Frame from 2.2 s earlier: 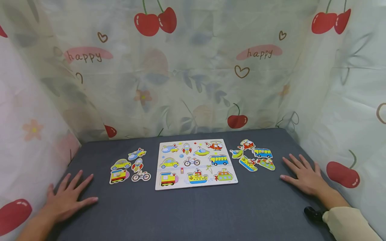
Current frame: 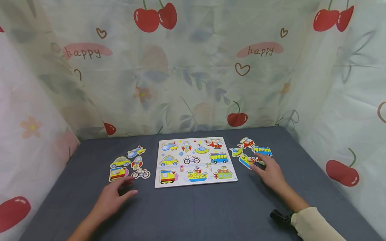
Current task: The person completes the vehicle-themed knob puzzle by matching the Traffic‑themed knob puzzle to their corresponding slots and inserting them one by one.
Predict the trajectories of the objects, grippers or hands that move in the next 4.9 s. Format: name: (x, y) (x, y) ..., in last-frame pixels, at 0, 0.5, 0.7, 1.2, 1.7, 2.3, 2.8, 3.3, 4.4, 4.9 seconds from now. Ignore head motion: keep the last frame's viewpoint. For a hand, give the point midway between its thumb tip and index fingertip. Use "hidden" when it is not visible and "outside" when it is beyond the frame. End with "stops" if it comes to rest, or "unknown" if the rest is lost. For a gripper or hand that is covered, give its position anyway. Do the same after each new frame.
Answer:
ship puzzle piece: (247, 161) (247, 161) (247, 161) (247, 161) (247, 161) (247, 161) (245, 163) (241, 165) (222, 169) (212, 172)
left hand: (139, 181) (149, 182) (153, 181) (159, 180) stops
right hand: (250, 158) (245, 158) (245, 158) (246, 158) (246, 157) (247, 158) (245, 159) (241, 160) (220, 164) (211, 168)

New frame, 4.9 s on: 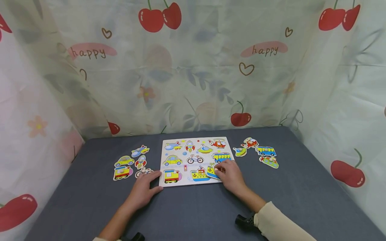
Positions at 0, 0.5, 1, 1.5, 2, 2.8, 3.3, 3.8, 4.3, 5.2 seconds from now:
ship puzzle piece: (216, 172) (210, 173) (206, 174) (202, 175) stops
right hand: (214, 168) (208, 169) (204, 170) (200, 170) (199, 170) (199, 168) (210, 158) (218, 154) (228, 150) (237, 148)

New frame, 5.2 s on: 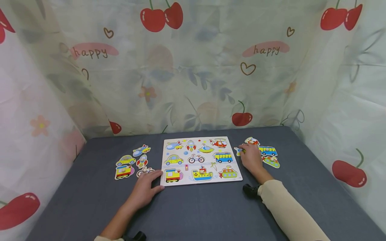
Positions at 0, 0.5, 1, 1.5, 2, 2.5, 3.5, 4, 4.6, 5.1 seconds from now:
flying saucer puzzle piece: (239, 151) (241, 151) (239, 148) (228, 146) (219, 147) (211, 148) (206, 149) stops
right hand: (238, 147) (238, 147) (237, 143) (227, 141) (218, 142) (213, 144) (207, 146) stops

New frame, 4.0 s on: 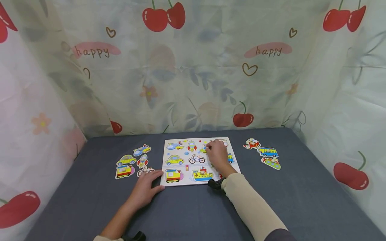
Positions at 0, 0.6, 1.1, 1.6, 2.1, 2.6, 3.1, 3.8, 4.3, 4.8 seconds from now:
right hand: (206, 146) (206, 146) (206, 149) (211, 150) (220, 146) (230, 143) (237, 142) (247, 143) stops

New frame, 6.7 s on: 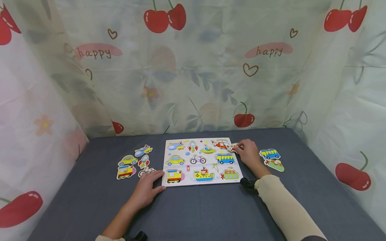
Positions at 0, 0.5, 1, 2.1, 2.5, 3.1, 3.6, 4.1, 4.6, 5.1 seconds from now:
red helicopter puzzle piece: (236, 147) (230, 146) (225, 145) (222, 143) stops
right hand: (234, 146) (228, 145) (224, 145) (219, 143) (219, 143) (219, 142) (221, 143) (231, 146) (242, 147) (254, 147)

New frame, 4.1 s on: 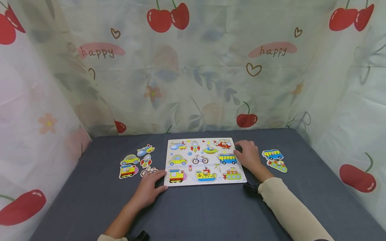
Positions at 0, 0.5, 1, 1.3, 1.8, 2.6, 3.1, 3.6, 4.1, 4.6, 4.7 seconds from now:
blue bus puzzle piece: (273, 155) (273, 155) (273, 155) (273, 155) (272, 155) (272, 154) (268, 152) (261, 152) (254, 155) (246, 157) (244, 158)
right hand: (233, 146) (245, 147) (256, 148) (262, 149) (266, 151) (270, 150) (266, 148) (258, 149) (251, 151) (244, 154) (242, 154)

